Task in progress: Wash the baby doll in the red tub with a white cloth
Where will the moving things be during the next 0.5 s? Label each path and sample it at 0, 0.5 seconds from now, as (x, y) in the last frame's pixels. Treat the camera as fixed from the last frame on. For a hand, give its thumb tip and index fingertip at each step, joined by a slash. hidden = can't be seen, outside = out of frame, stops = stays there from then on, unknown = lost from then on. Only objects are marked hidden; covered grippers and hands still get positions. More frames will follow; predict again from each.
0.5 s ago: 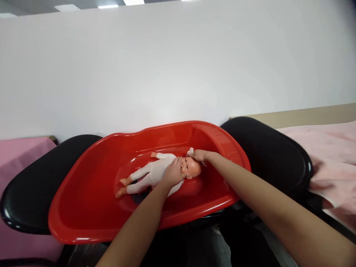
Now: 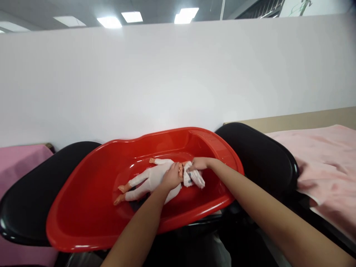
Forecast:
right hand: (190, 174)/(194, 174) (197, 179)/(198, 179)

